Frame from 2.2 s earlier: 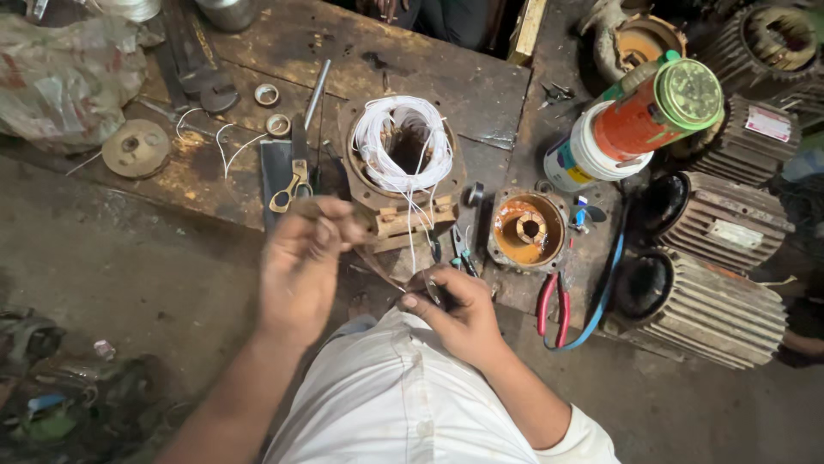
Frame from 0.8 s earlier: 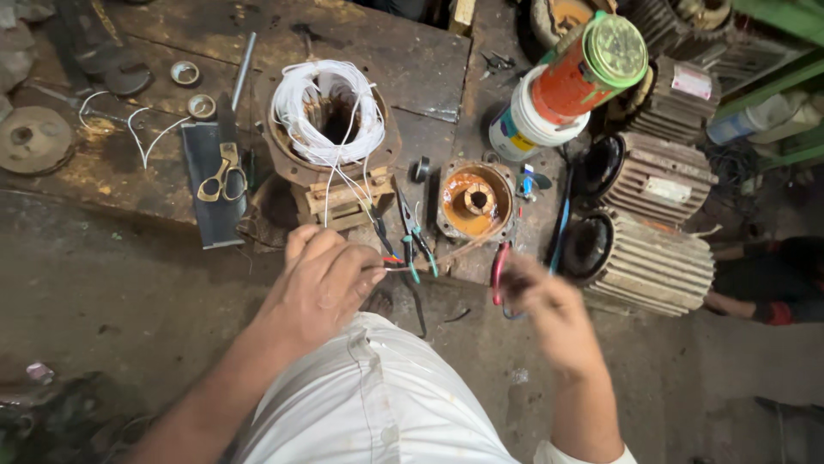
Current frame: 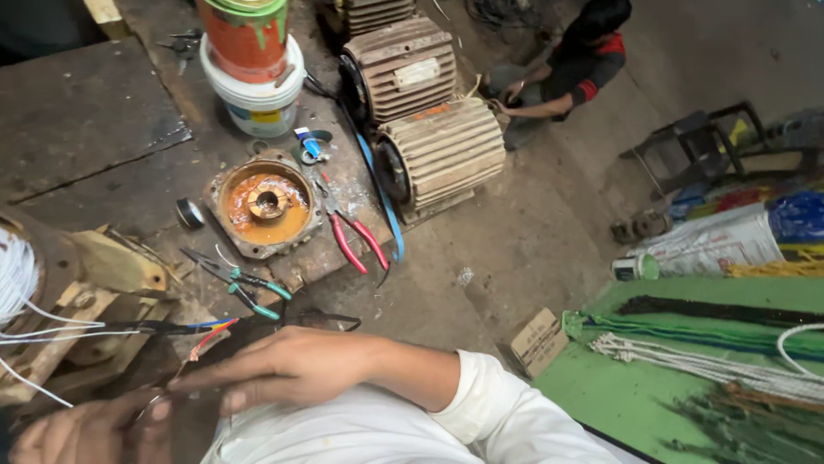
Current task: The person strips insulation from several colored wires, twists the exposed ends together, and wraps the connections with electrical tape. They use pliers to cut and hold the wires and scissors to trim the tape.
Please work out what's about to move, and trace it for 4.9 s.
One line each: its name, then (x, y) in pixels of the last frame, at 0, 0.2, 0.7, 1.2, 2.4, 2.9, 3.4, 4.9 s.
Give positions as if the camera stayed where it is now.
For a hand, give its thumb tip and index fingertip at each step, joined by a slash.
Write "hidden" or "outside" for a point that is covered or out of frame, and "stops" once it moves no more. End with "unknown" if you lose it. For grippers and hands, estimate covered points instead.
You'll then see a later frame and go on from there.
black cable with colored wires: (167, 327) (167, 327) (167, 327) (167, 327) (183, 344) (139, 390) (94, 416) (80, 462)
white motor lead wire with copper end: (32, 384) (39, 387) (44, 378) outside outside outside outside (124, 392)
gray metal knife blade: hidden hidden (209, 383) (388, 236) (229, 184) stops
left hand: (159, 400)/(138, 396) (152, 399)/(131, 400) (170, 410)/(149, 403) (32, 444)/outside (226, 339)/(229, 331) (256, 374)/(237, 342) (226, 391)/(225, 355) (220, 426)/(225, 423)
right hand: (231, 410)/(183, 380) (237, 389)/(206, 350) (220, 410)/(198, 386) (383, 235)/(379, 214) (274, 315)/(257, 292) (245, 384)/(242, 374) (255, 361)/(262, 366) (339, 262)/(331, 258)

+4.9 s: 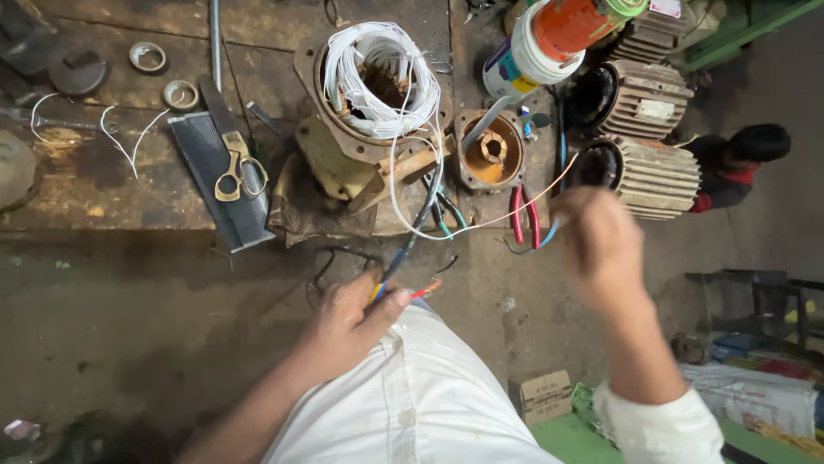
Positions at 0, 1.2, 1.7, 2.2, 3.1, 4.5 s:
black cable with colored wires: (400, 255) (418, 256) (414, 258) (419, 256) (421, 251) (418, 260)
white motor lead wire with copper end: (412, 228) (434, 223) (413, 225) stops
left hand: (399, 297)/(387, 300) (434, 291)/(425, 287) (427, 291)/(423, 283) (431, 288)/(424, 280) (429, 285)/(425, 270) (427, 286)/(422, 277)
right hand: (549, 222)/(552, 214) (458, 289)/(463, 286) (439, 313)/(438, 311) (441, 323)/(444, 314) (458, 284)/(450, 285) (437, 318)/(432, 323)

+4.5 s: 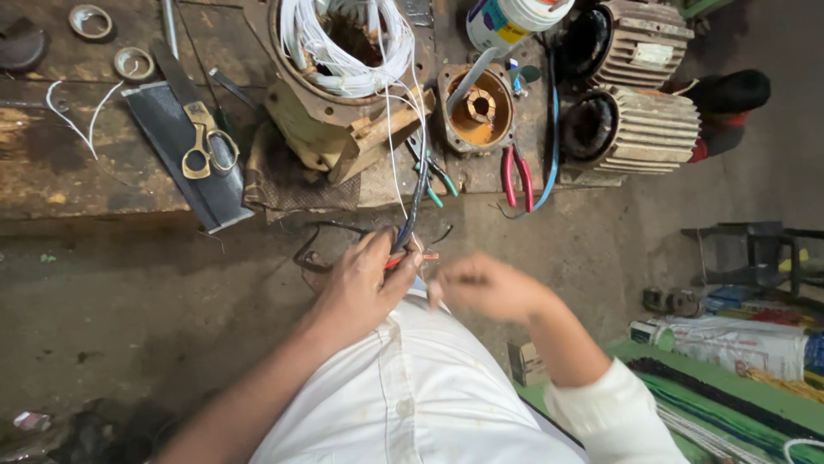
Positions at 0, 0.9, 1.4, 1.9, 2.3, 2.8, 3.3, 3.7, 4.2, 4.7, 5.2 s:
white motor lead wire with copper end: (398, 191) (389, 193) stops
left hand: (416, 257)/(410, 248) (405, 263)/(400, 250) (401, 263)/(396, 249) (399, 259)/(393, 244) (397, 256)/(391, 243) (400, 255)/(395, 241) (400, 259)/(397, 247) (405, 261)/(396, 253) (394, 250)/(390, 241) (398, 255)/(393, 243) (403, 256)/(399, 239)
right hand: (429, 289)/(425, 294) (414, 278)/(415, 286) (413, 291)/(413, 303) (418, 293)/(417, 301) (408, 273)/(406, 287) (408, 259)/(406, 273) (419, 253)/(416, 263) (436, 257)/(442, 257) (420, 301)/(419, 302) (410, 275)/(412, 246) (404, 246)/(414, 251)

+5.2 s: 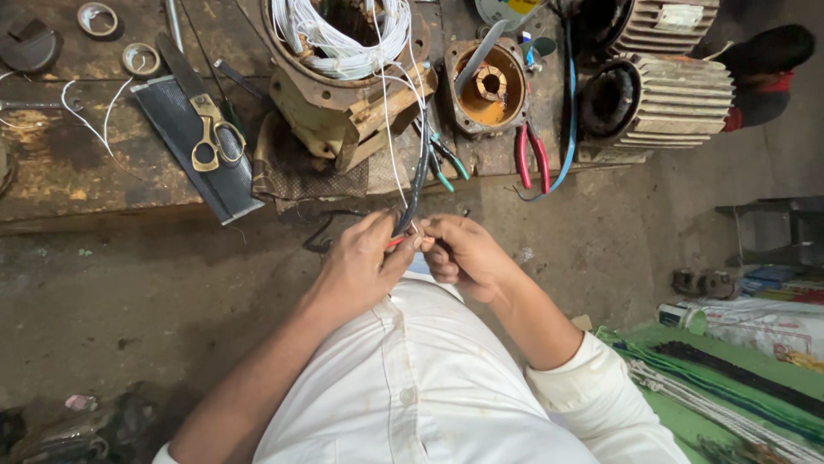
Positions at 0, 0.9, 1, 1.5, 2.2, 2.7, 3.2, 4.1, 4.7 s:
black cable with colored wires: (408, 215) (406, 213) (408, 212) (405, 214) (408, 212) (405, 213) (404, 214) (379, 174) (367, 176)
white motor lead wire with copper end: (395, 175) (388, 173) (389, 171) (387, 174) (390, 174) (384, 175) (383, 178) (370, 157) (359, 144)
left hand: (413, 243)/(409, 225) (413, 239)/(407, 227) (416, 240)/(407, 229) (413, 243)/(405, 230) (416, 237)/(405, 226) (415, 236)/(406, 225) (416, 236)/(406, 224) (381, 179)/(378, 174) (353, 223)/(339, 203)
right hand: (415, 232)/(425, 237) (437, 242)/(441, 211) (431, 255)/(433, 222) (425, 243)/(429, 233) (423, 250)/(425, 237) (428, 255)/(433, 233) (435, 240)/(442, 227) (415, 217)/(414, 226) (435, 179)/(443, 168)

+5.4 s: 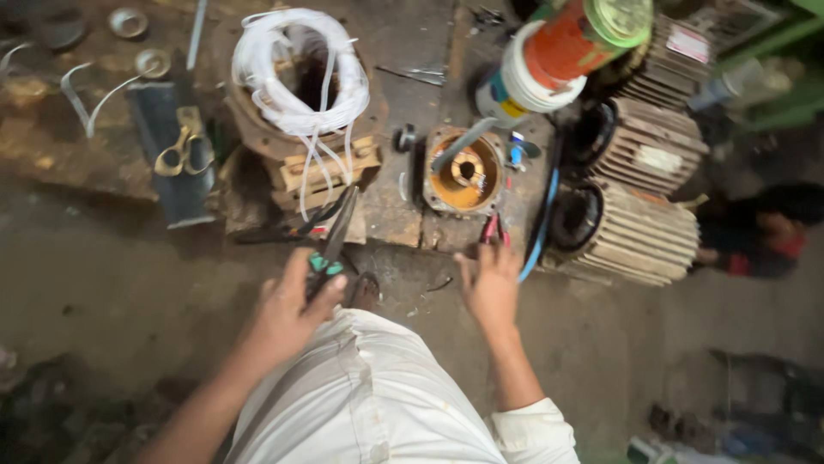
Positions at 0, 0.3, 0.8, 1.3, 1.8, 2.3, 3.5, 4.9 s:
red-handled pliers: (494, 232) (496, 233) (488, 268) (398, 268) (386, 270) (391, 272) (420, 279) (422, 288)
green-handled needle-nose pliers: (327, 258) (284, 311) (298, 282) (304, 292) (305, 292) (306, 289) (317, 290) (312, 298)
left hand: (342, 281)/(323, 264) (296, 319)/(275, 317) (318, 277)/(300, 278) (324, 293)/(306, 296) (329, 294)/(312, 298) (331, 293)/(316, 296) (343, 291)/(323, 294) (334, 299)/(316, 306)
right hand: (455, 254)/(477, 242) (482, 239)/(503, 229) (482, 258)/(478, 254) (418, 284)/(430, 264) (417, 281)/(427, 262) (422, 284)/(430, 263) (449, 310)/(433, 269) (439, 283)/(440, 298)

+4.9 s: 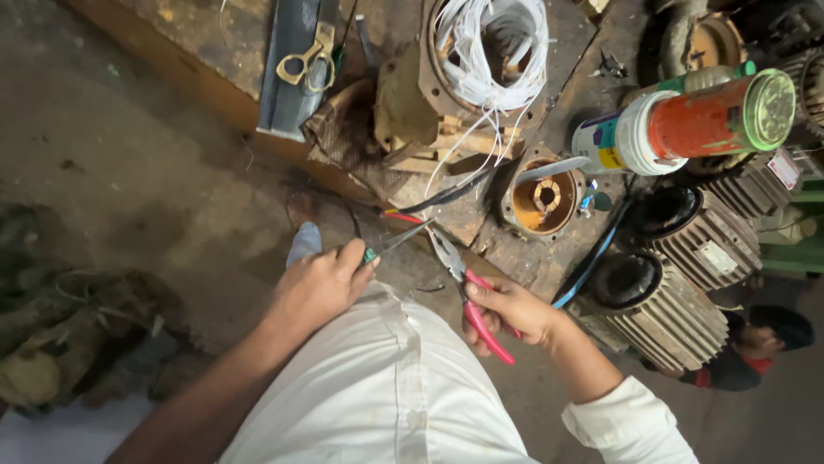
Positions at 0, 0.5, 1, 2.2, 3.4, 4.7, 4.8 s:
red-handled pliers: (469, 286) (478, 279) (473, 270) (466, 279) (467, 282) (461, 275) (465, 269)
right hand: (469, 288)/(461, 301) (473, 308)/(484, 291) (469, 289)/(479, 278) (466, 320)/(475, 274) (464, 305)/(477, 286) (462, 299)/(474, 293) (465, 287)/(474, 289)

